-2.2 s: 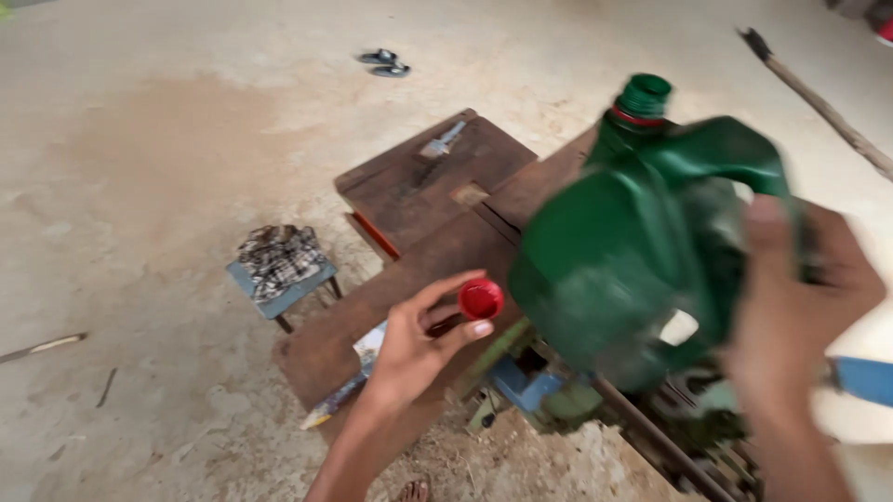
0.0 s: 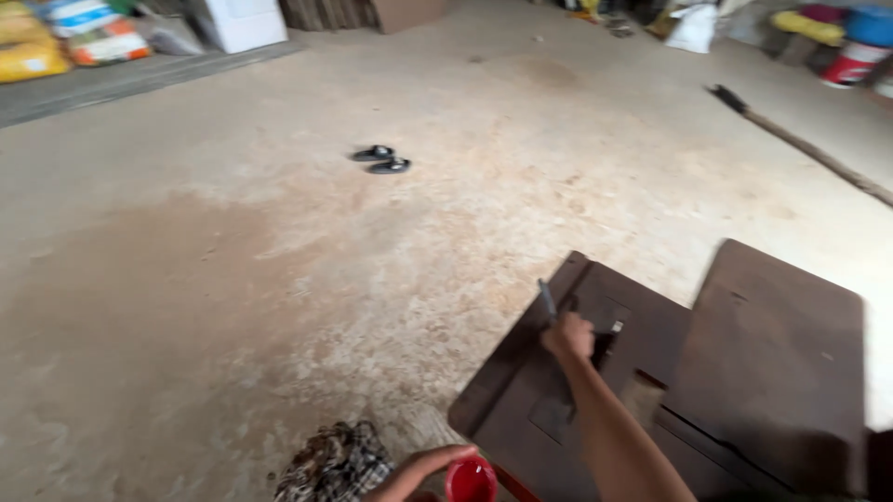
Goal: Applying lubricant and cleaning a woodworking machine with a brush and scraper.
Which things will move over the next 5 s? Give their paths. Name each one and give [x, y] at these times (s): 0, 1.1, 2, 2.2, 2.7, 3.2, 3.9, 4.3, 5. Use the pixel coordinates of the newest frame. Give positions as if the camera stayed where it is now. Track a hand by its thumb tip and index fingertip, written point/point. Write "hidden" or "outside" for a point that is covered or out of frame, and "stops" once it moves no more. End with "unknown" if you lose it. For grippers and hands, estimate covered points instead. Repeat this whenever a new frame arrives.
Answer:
red jug cap: [470, 480] outside hidden hidden outside outside outside outside outside
narrow grey-handled brush: [553, 312] outside outside hidden hidden hidden outside outside outside
left hand: outside/[460, 455] outside outside outside outside outside outside outside outside
right hand: [550, 335]/[567, 327] outside outside outside outside outside outside outside outside

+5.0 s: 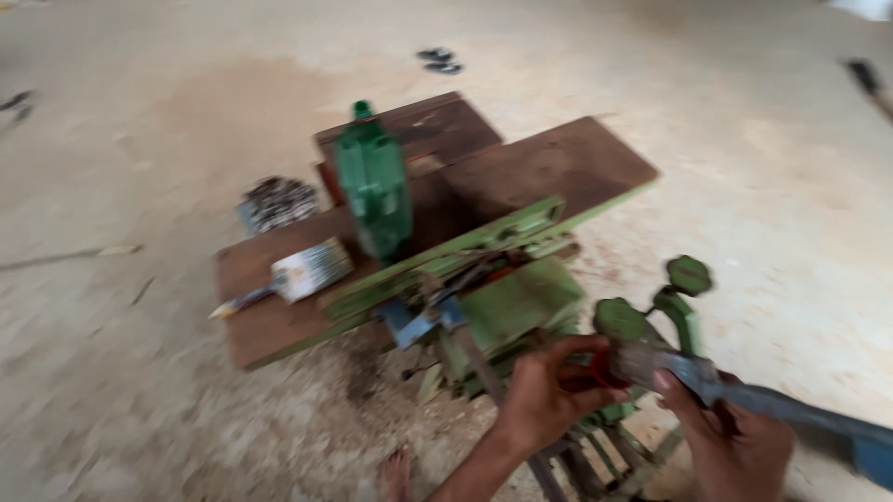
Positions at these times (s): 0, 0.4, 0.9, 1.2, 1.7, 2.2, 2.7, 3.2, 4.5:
red jug cap: [604, 367] [527, 350] [497, 292] [499, 290] [500, 296] stops
narrow grey-handled brush: [733, 390] [645, 366] [683, 379] [707, 437] [640, 414] [606, 400] [554, 386] [560, 388] [618, 390]
green clamp screw knob: [619, 319] [619, 319] [619, 319] [619, 319] [600, 306] [601, 318] [590, 319] [580, 319] [583, 311]
left hand: [615, 394]/[606, 343] [533, 374]/[524, 329] [504, 308]/[498, 287] [503, 305]/[500, 283] [622, 301]/[617, 281] [586, 349]/[615, 324] [620, 333]/[590, 299] [597, 351]/[589, 300] [572, 329]/[591, 328]
right hand: [666, 381]/[676, 386] [607, 357]/[605, 355] [660, 360]/[656, 360] [688, 407]/[692, 403] [626, 380]/[628, 377] [592, 361]/[593, 368] [568, 354]/[580, 350] [579, 363]/[597, 362] [592, 357]/[599, 344]

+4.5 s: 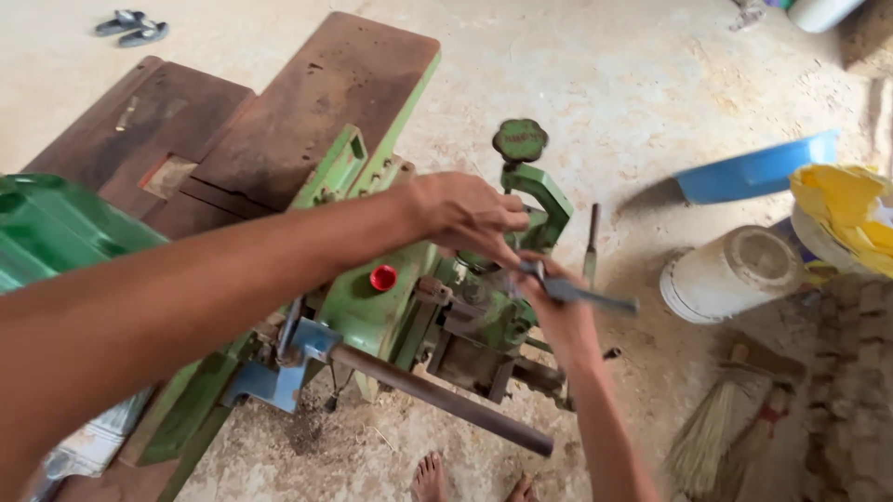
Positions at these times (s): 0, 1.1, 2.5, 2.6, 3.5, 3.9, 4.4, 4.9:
narrow grey-handled brush: [561, 289] [545, 300] [563, 272] [563, 273] [529, 213] [613, 204] [636, 229] [604, 230]
green clamp screw knob: [481, 234] [482, 229] [492, 240] [492, 233] [504, 227] [513, 231] [546, 223] [527, 218]
left hand: [483, 262]/[500, 247] [504, 274]/[469, 219] [473, 241]/[520, 240] [498, 260]/[495, 221] [517, 253]/[462, 202] [527, 269]/[495, 224] [558, 213]/[483, 203] [539, 173]/[481, 173]
right hand: [517, 273]/[515, 254] [515, 271]/[523, 261] [524, 254]/[528, 255] [528, 247]/[533, 242] [518, 234]/[522, 242] [575, 212]/[565, 210] [590, 232]/[580, 225] [570, 234]/[563, 228]

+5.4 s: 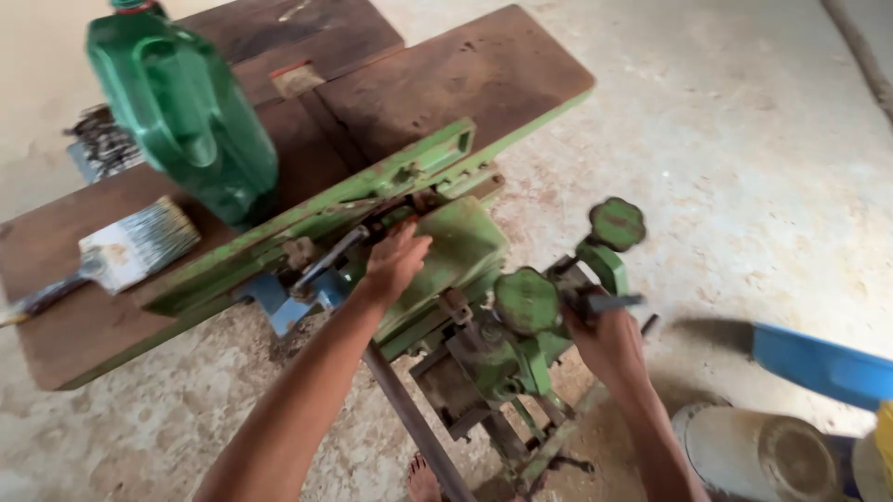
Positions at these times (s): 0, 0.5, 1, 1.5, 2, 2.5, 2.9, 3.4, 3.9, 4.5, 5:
red jug cap: [416, 256] [413, 247] [430, 294] [519, 372] [534, 307] [525, 313] [518, 304] stops
narrow grey-handled brush: [600, 303] [454, 244] [443, 236] stops
left hand: [426, 255]/[420, 230] [410, 248]/[413, 226] [441, 287]/[438, 278] [526, 376]/[530, 374] [493, 325]/[488, 307] [484, 331]/[486, 305] [486, 326]/[488, 308] [487, 325]/[489, 308] [485, 328]/[488, 305] stops
right hand: [569, 308]/[582, 299] [448, 245]/[462, 250] [552, 355]/[552, 335] [520, 402]/[533, 356] [529, 324]/[539, 292] [515, 326]/[517, 299] [513, 326]/[514, 291] [515, 323]/[515, 292] stops

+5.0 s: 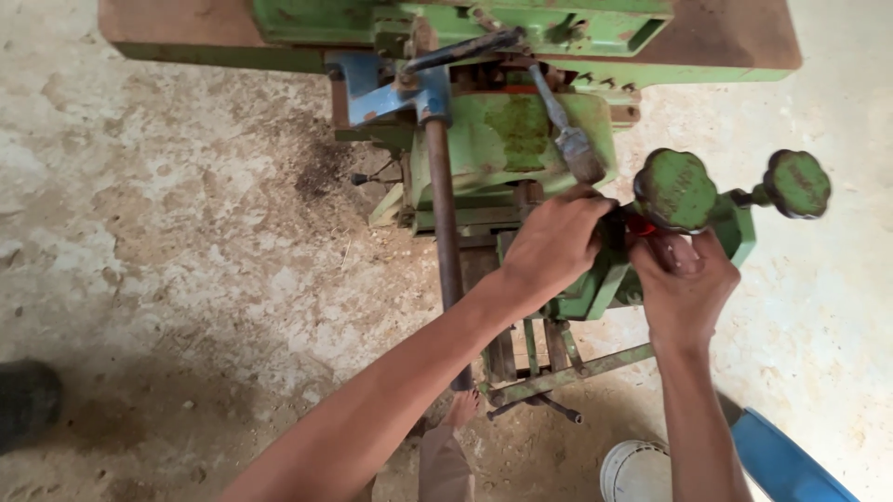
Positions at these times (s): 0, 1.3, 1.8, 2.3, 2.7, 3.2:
red jug cap: [642, 227] [811, 357] [803, 328] [823, 334] [823, 333] [809, 339]
green clamp screw knob: [797, 183] [840, 195] [743, 208] [774, 225] [798, 233] [822, 251]
left hand: [587, 239]/[609, 207] [794, 237]/[802, 190] [704, 231]/[751, 186] [772, 237]/[765, 179] [750, 256]/[789, 222] [817, 231]/[800, 191]
right hand: [637, 239]/[656, 213] [827, 386]/[835, 354] [830, 360]/[834, 326] [840, 362]/[849, 329] [840, 359]/[852, 322] [825, 359]/[830, 323]

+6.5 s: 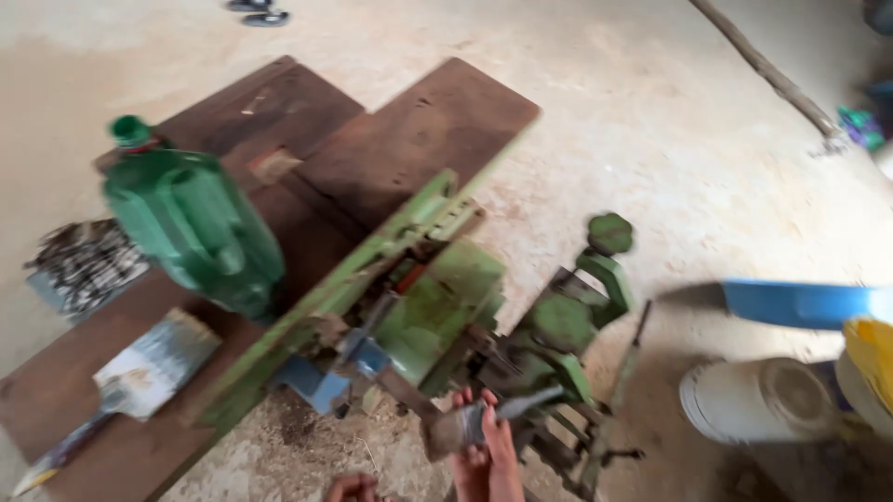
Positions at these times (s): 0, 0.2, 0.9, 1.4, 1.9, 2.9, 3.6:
narrow grey-handled brush: [481, 420] [583, 446] [691, 330] [688, 305] [645, 303] hidden [447, 301]
green clamp screw knob: [610, 233] [610, 233] [637, 253] [614, 251] [596, 257] [591, 216] [591, 216]
left hand: [372, 474]/[371, 472] [429, 403]/[430, 394] [607, 260]/[634, 231] [577, 260]/[628, 253] [608, 258]/[589, 248] [528, 207]/[526, 191] [333, 266]/[345, 273]
right hand: [499, 403]/[493, 389] [573, 427]/[570, 422] [684, 309]/[689, 316] [672, 288]/[673, 294] [634, 284]/[633, 297] [487, 404]/[495, 369] [442, 293]/[446, 291]

